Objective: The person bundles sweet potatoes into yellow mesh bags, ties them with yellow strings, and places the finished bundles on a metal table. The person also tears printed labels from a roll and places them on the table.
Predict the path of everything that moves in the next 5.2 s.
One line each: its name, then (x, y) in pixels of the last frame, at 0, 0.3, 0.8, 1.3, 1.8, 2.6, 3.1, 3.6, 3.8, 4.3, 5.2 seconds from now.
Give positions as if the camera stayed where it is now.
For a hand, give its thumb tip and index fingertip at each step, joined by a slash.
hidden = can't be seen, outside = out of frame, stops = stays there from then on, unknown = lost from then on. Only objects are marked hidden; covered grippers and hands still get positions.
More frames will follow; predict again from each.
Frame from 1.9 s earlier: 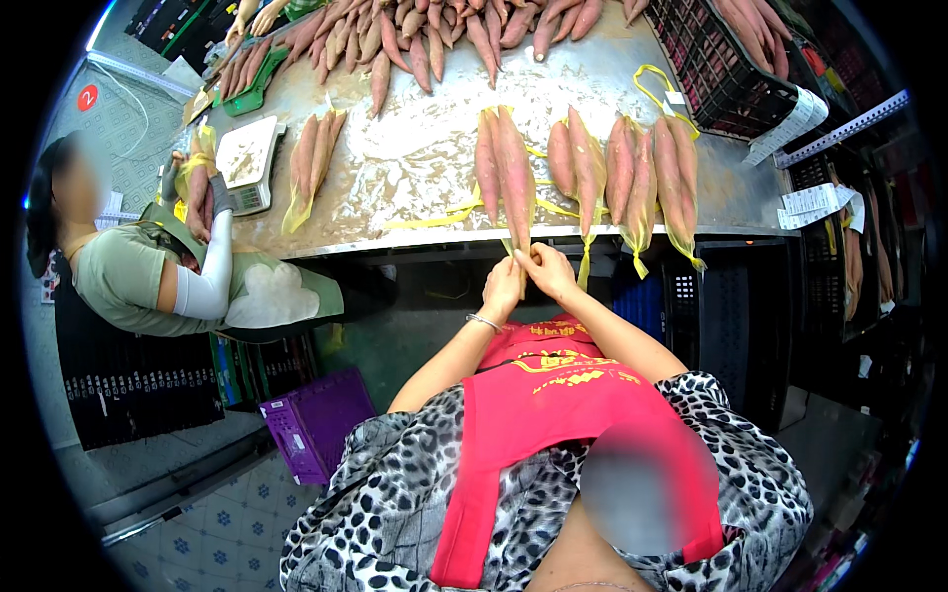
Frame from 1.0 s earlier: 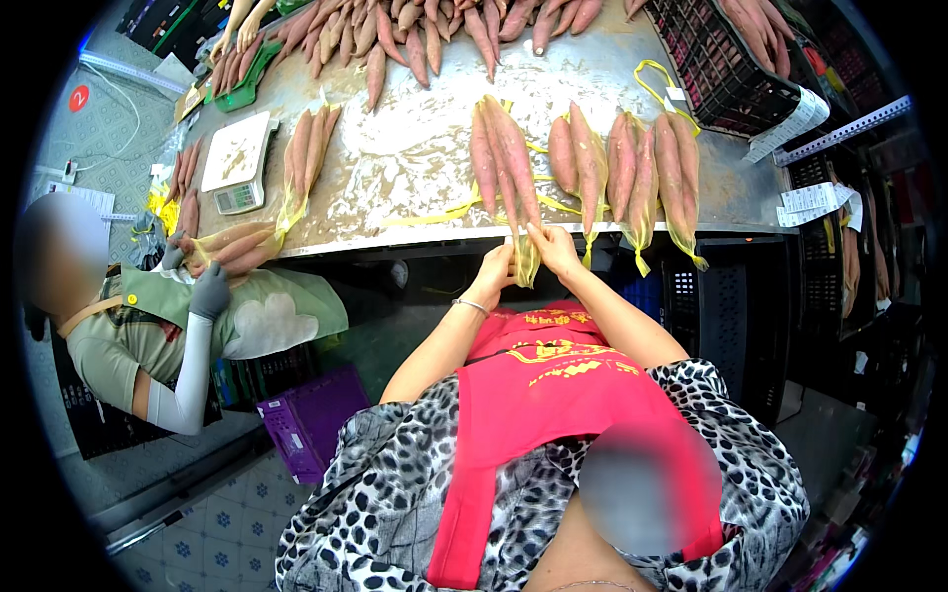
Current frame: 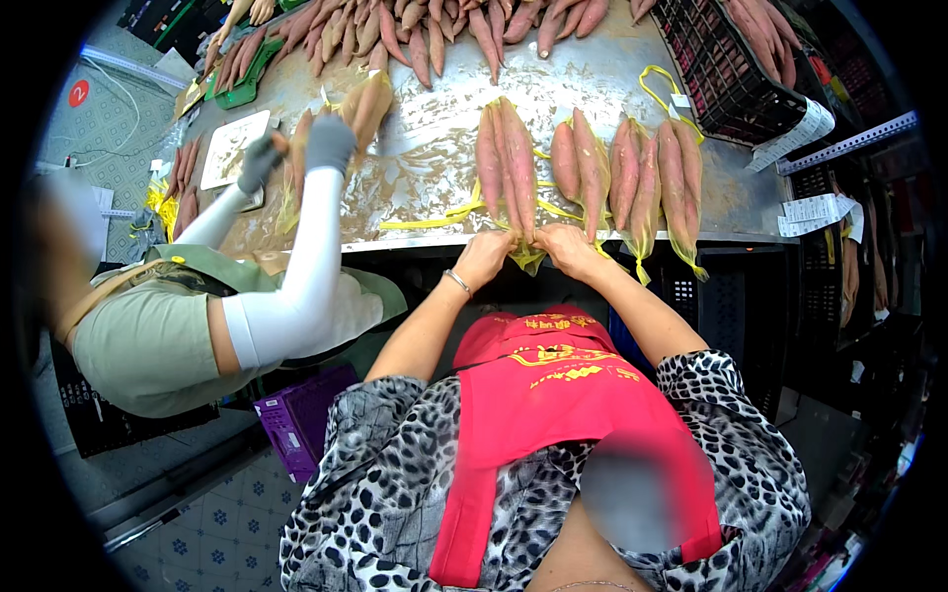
yellow mesh bag of long pink sweet potatoes: (507, 164) (507, 168) (509, 166) (509, 167) (511, 172) (506, 174) (505, 174) (498, 174) (491, 179) (471, 171) (465, 186)
left hand: (514, 244)/(507, 244) (515, 265)/(502, 282) (516, 260)/(523, 257) (516, 254)/(524, 254) (507, 261)/(518, 253) (515, 317)/(522, 320) (532, 244)/(537, 262) (505, 255)/(506, 250) (487, 263)/(484, 260) (438, 243)/(432, 234) (427, 265)/(424, 259)
right hand: (540, 244)/(542, 243) (548, 284)/(552, 283) (537, 261)/(534, 258) (547, 272)/(538, 261) (554, 271)/(545, 253) (550, 252)/(545, 257) (533, 277)/(542, 277) (522, 262)/(528, 279) (502, 266)/(508, 268) (450, 226)/(454, 225) (462, 246)/(464, 242)

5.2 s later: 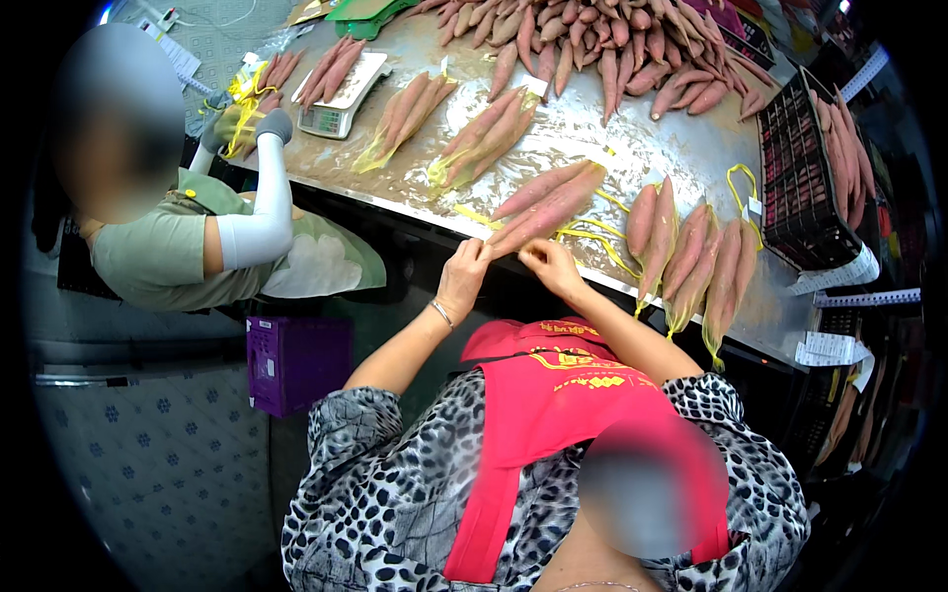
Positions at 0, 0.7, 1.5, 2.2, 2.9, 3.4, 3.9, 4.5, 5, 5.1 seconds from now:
yellow mesh bag of long pink sweet potatoes: (545, 204) (562, 217) (561, 216) (566, 219) (568, 217) (568, 219) (569, 218) (569, 221) (595, 209) (605, 207)
left hand: (483, 260)/(484, 254) (557, 300)/(556, 298) (548, 294)/(554, 299) (558, 299)/(557, 304) (567, 300)/(569, 299) (567, 303)/(569, 301) (565, 302)/(563, 298) (563, 297)/(558, 290) (596, 267)/(555, 227) (603, 266)/(564, 226)
right hand: (521, 256)/(523, 254) (561, 304)/(561, 309) (561, 300)/(563, 306) (563, 298)/(557, 303) (576, 301)/(576, 302) (576, 305)/(578, 305) (575, 298)/(572, 302) (571, 305)/(573, 318) (562, 327)/(570, 328) (574, 325)/(582, 324)

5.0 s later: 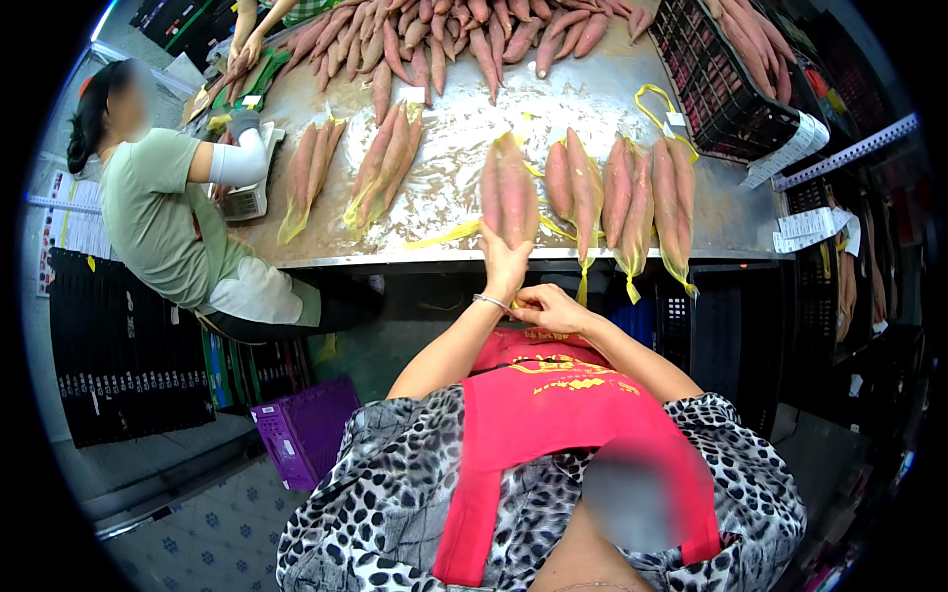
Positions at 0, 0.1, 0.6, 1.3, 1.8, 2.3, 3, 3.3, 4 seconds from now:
yellow mesh bag of sweet potatoes: (387, 161) (387, 161) (387, 161) (406, 168) (431, 214) (439, 216) (435, 219) (431, 220) (443, 212)
left hand: (532, 244)/(480, 222) (540, 240)/(488, 217) (342, 216)/(349, 224) (431, 217)/(429, 231) (418, 246)/(446, 247) (463, 300)/(465, 291) (461, 305)/(466, 304) (456, 318)/(459, 328) (429, 266)/(451, 273)
right hand: (517, 316)/(526, 314) (530, 309)/(538, 305) (467, 261)/(478, 278) (434, 187)/(416, 191) (454, 275)/(456, 279) (495, 325)/(501, 335) (463, 344)/(467, 351) (488, 294)/(482, 301) (447, 288)/(451, 282)

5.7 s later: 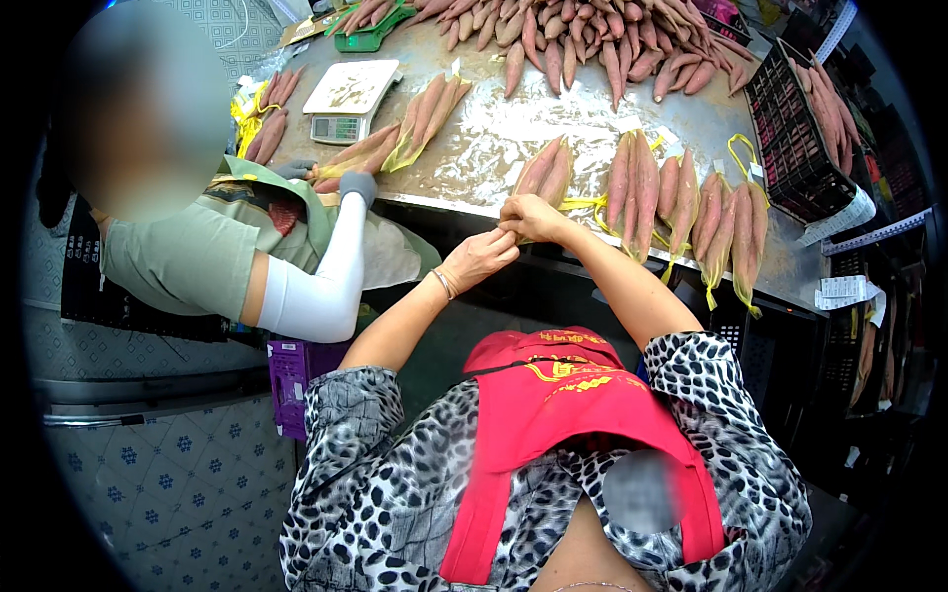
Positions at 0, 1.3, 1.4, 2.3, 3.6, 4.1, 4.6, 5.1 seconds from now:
yellow mesh bag of sweet potatoes: (542, 181) (543, 191) (543, 190) (553, 195) (556, 197) (590, 179) (581, 165) (581, 165)
left hand: (504, 258)/(512, 250) (524, 265)/(526, 260) (522, 266)/(526, 261) (545, 269)/(547, 264) (538, 244)/(529, 239) (598, 226)/(569, 200) (493, 225)/(471, 215) (451, 195)/(432, 196)
right hand: (502, 223)/(503, 218) (532, 261)/(537, 266) (533, 260)/(538, 264) (560, 271)/(562, 267) (554, 271)/(556, 287) (587, 279)/(597, 291) (546, 241)/(555, 264) (513, 224)/(511, 236)

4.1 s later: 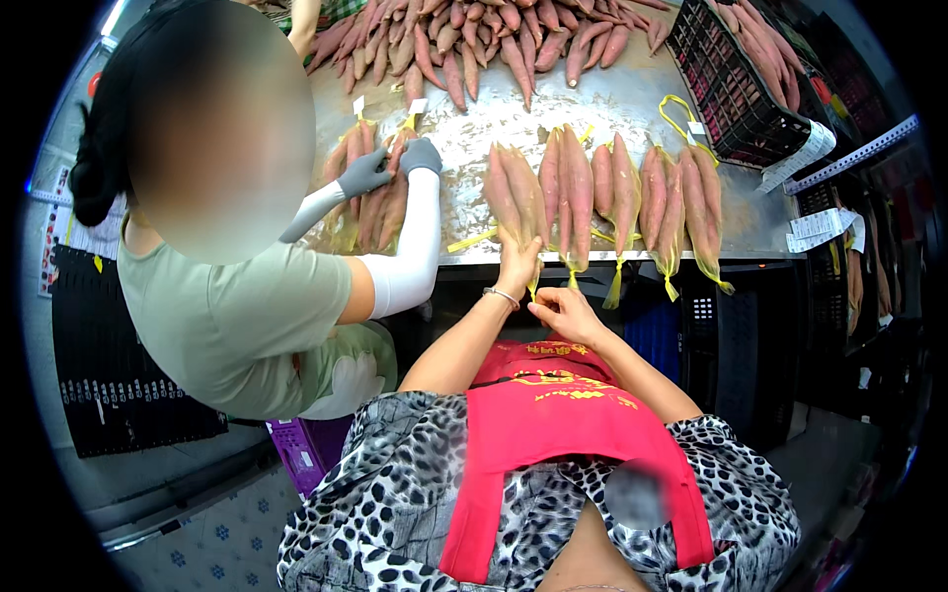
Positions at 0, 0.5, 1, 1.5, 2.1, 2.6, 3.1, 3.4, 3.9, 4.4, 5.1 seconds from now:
yellow mesh bag of sweet potatoes: (515, 197) (499, 186) stops
left hand: (537, 242)/(501, 221) (431, 266)/(409, 261) (383, 246)/(366, 250) (354, 253)/(354, 259) (362, 275)/(368, 280) (363, 271)/(370, 277) (357, 268)/(364, 277) (352, 273)/(360, 281) (356, 259)/(356, 267) (384, 267)/(387, 273) (396, 254)/(406, 285)
right hand: (533, 307)/(546, 316) (479, 282)/(495, 301) (447, 266)/(449, 278) (457, 249)/(458, 258) (426, 129)/(422, 123) (406, 168)/(415, 164) (440, 141)/(444, 131) (412, 167)/(404, 155) (405, 157)/(404, 153) (437, 139)/(439, 112) (429, 255)/(425, 253)

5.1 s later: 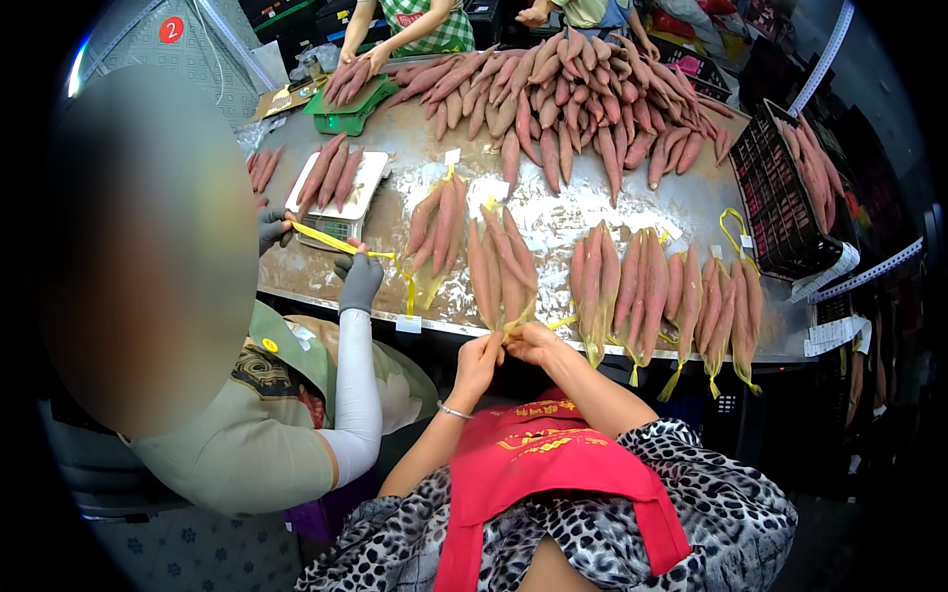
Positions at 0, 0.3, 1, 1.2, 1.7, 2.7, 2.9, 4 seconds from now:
wide yellow mesh bag of sweet potatoes: (502, 266) (498, 264) (512, 267) (510, 276) (510, 279) (515, 272) (519, 282) (523, 290)
left hand: (495, 330)/(495, 359) (464, 302)/(511, 310) (504, 361)/(514, 362) (501, 388)/(512, 382) (502, 389)/(511, 385) (494, 370)/(505, 369) (496, 295)/(538, 300) (506, 353)/(507, 356)
right hand: (506, 327)/(503, 325) (514, 301)/(518, 314) (530, 114)/(524, 114) (518, 107)/(513, 115) (506, 100)/(507, 105) (513, 323)/(504, 337) (533, 347)/(534, 344) (518, 358)/(522, 368)

